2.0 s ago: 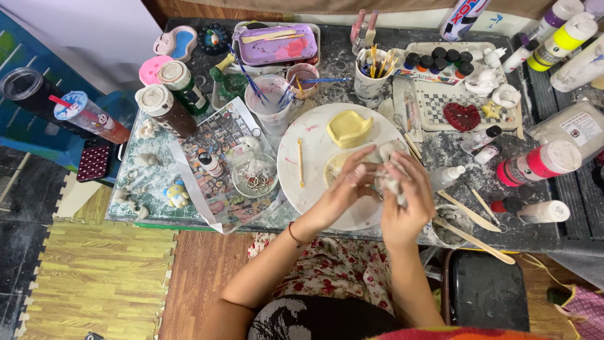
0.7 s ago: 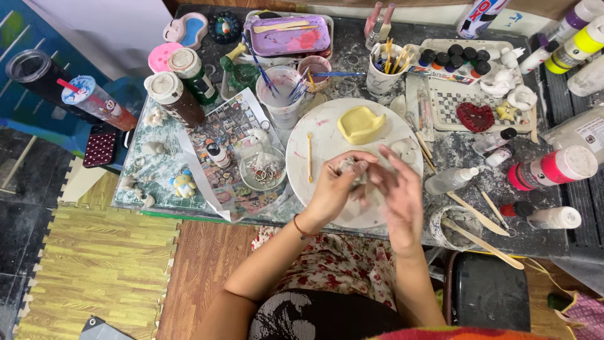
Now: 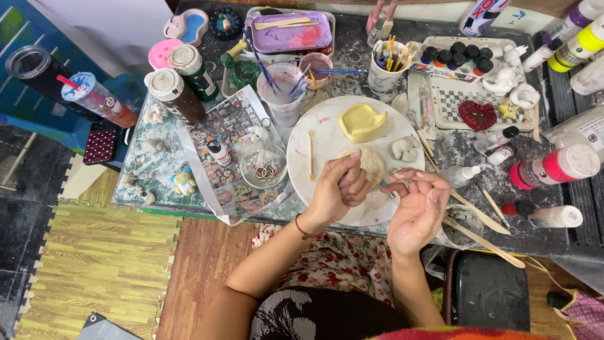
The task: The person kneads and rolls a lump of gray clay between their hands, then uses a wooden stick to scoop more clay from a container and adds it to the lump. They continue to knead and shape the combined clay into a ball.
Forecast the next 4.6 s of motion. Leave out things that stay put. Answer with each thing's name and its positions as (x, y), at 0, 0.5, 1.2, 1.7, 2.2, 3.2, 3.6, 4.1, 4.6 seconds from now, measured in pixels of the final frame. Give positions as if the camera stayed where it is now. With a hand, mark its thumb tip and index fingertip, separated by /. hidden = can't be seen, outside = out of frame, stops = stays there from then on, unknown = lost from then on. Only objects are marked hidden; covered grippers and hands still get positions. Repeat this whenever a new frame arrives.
gray clay lump: (349, 179) (401, 182) (438, 206) (379, 191) (384, 197) (390, 164) (391, 169) (392, 164) (393, 163)
clear spray bottle: (458, 177) (458, 177) (458, 177) (458, 177) (458, 177) (480, 193) (442, 221) (419, 230) (410, 211)
left hand: (351, 152)/(339, 182) (350, 164)/(394, 164) (362, 164)/(402, 149) (378, 198)/(388, 186) (373, 196)/(387, 192) (391, 177)/(398, 154) (392, 174)/(404, 161) (383, 167)/(388, 156) (376, 152)/(408, 148)
right hand: (437, 192)/(423, 174) (382, 180)/(393, 165) (502, 204)/(448, 212) (397, 199)/(404, 161) (383, 207)/(378, 181) (475, 184)/(504, 171) (435, 220)/(476, 179) (411, 221)/(434, 188) (394, 207)/(414, 191)

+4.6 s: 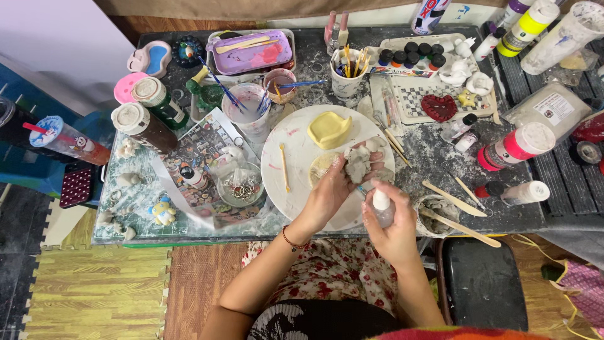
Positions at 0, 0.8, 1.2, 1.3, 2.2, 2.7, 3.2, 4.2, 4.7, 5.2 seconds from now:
gray clay lump: (357, 164) (352, 170) (348, 178) (347, 178) (288, 170) (290, 172) (277, 163) (294, 184) (289, 181) (279, 185)
clear spray bottle: (381, 209) (422, 187) (421, 178) (416, 175) stops
left hand: (339, 157)/(369, 148) (337, 156)/(365, 155) (338, 160)/(360, 165) (337, 162)/(361, 161) (280, 184)/(263, 133) (273, 171)/(280, 169) (262, 160)/(264, 163) (300, 191)/(295, 178) (292, 176)/(293, 157) (293, 177)/(298, 174)
right hand: (365, 207)/(380, 189) (413, 189)/(446, 161) (410, 177)/(444, 149) (409, 172)/(448, 148) (287, 173)/(289, 163) (285, 172)/(282, 171) (292, 174)/(278, 135) (302, 186)/(276, 158) (304, 180)/(281, 151) (314, 203)/(290, 141)

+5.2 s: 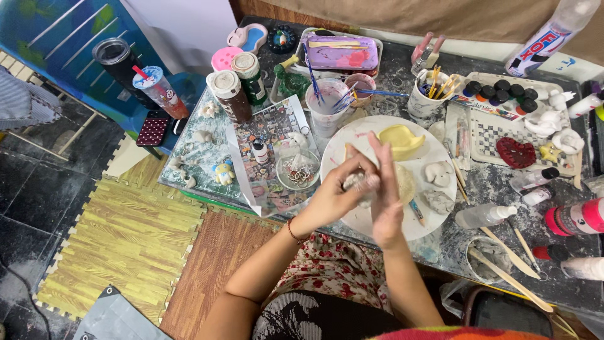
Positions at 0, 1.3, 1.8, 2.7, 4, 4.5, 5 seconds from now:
gray clay lump: (357, 182) (350, 175) (345, 184) hidden (378, 178) (383, 182) (415, 176)
left hand: (370, 179)/(373, 178) (330, 146)/(352, 155) (334, 148)/(332, 181) (341, 157)/(377, 132) (361, 183)/(366, 166) (360, 192)/(365, 186) (362, 174)/(369, 188)
right hand: (396, 209)/(384, 144) (381, 208)/(352, 165) (401, 200)/(378, 181) (444, 170)/(415, 192) (395, 179)/(381, 171) (366, 184)/(381, 163) (431, 173)/(406, 177)

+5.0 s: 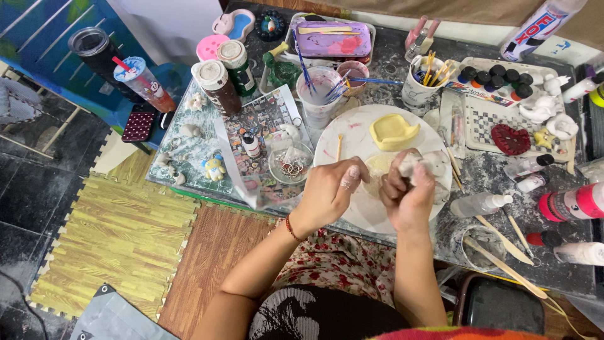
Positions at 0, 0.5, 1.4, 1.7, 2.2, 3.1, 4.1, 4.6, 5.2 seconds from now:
gray clay lump: (411, 165) (393, 185) (382, 177) (391, 186) (379, 174) (390, 174) (345, 169) (377, 167) (389, 187)
left hand: (356, 166)/(364, 179) (398, 197)/(377, 172) (372, 176)/(375, 165) (371, 182)/(380, 156) (368, 163)/(384, 161) (365, 169)/(391, 148) (339, 145)/(343, 164) (350, 157)/(378, 150) (393, 193)/(394, 188)
right hand: (427, 163)/(402, 167) (402, 183)/(391, 179) (378, 182)/(374, 178) (384, 188)/(380, 182) (412, 187)/(384, 152) (392, 180)/(391, 168) (407, 196)/(430, 160) (378, 170)/(394, 143) (406, 196)/(403, 177)

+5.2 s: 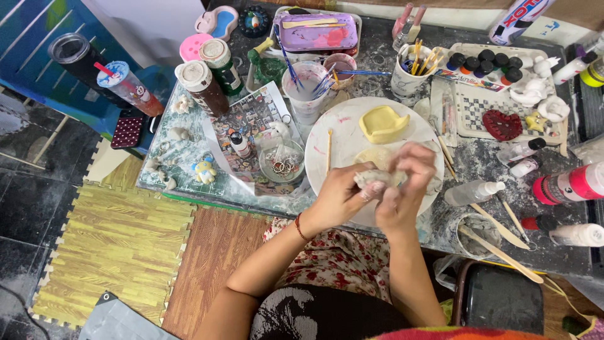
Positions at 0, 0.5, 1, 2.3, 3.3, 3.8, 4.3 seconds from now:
gray clay lump: (377, 179) (371, 176) (374, 175) (385, 165) (382, 178) (376, 175) (377, 174)
left hand: (382, 186)/(383, 180) (375, 180)/(375, 182) (376, 186)/(377, 183) (358, 164)/(355, 147) (377, 185)/(363, 183) (368, 166)/(368, 155) (378, 173)/(388, 155)
right hand: (394, 188)/(391, 169) (380, 180)/(378, 178) (388, 175)/(379, 176) (393, 176)/(393, 163) (394, 190)/(387, 171) (388, 186)/(384, 172) (373, 205)/(383, 173)

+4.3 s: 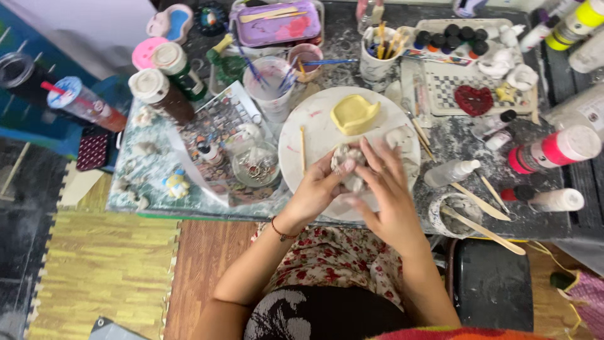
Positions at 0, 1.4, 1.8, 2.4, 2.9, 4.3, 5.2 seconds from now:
gray clay lump: (349, 165) (371, 170) (359, 168) (355, 171) (375, 189) (480, 209) (427, 184)
left hand: (350, 164)/(359, 145) (358, 160)/(379, 145) (367, 176)/(368, 149) (355, 164)/(370, 164) (375, 170)/(380, 186) (371, 167)/(394, 151) (369, 145)/(396, 92)
right hand: (347, 198)/(354, 164) (392, 188)/(417, 167) (401, 191)/(428, 171) (403, 184)/(419, 165) (422, 187)/(428, 160) (515, 183)/(477, 204) (400, 198)/(413, 144)

